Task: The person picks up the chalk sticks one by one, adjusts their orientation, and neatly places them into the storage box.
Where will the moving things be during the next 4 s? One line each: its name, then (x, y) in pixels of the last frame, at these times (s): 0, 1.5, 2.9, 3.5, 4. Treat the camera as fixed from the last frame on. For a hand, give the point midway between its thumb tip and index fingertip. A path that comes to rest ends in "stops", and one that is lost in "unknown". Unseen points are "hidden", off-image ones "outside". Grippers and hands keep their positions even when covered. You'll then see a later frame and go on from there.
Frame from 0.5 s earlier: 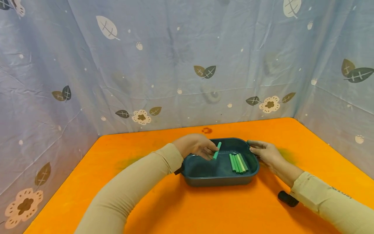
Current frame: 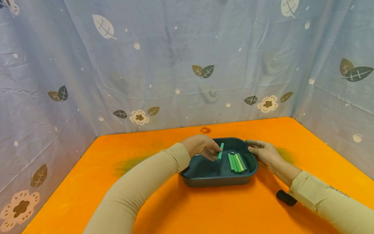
teal green chalk stick: (221, 151) (228, 162) stops
left hand: (224, 153) (227, 154) (186, 146) (173, 150) (158, 152)

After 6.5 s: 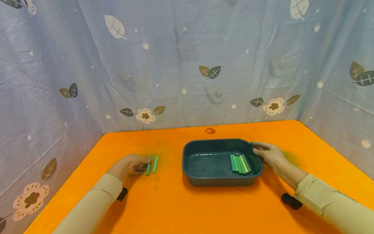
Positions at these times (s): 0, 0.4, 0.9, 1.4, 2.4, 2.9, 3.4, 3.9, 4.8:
gray-green chalk stick: (149, 166) (146, 164) (152, 161) (166, 157) (186, 153) (197, 152) (205, 150) (213, 148) (225, 158)
left hand: (149, 164) (146, 162) (153, 158) (169, 155) (188, 151) (199, 150) (208, 149) (216, 147) (227, 156)

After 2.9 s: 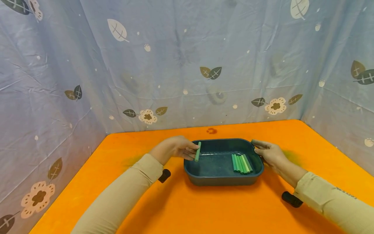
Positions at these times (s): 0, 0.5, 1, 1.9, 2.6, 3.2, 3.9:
gray-green chalk stick: (198, 151) (206, 150) (214, 148) (227, 158) (231, 164) stops
left hand: (200, 150) (209, 148) (217, 147) (229, 156) (231, 158) (215, 143) (182, 143)

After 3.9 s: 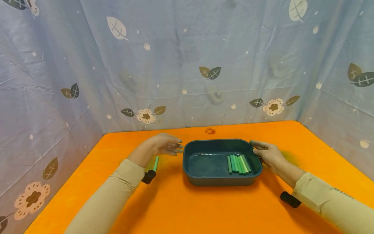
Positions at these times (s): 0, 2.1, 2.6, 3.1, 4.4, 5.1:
light green chalk stick: (156, 164) hidden hidden (169, 155) (207, 149) (219, 153)

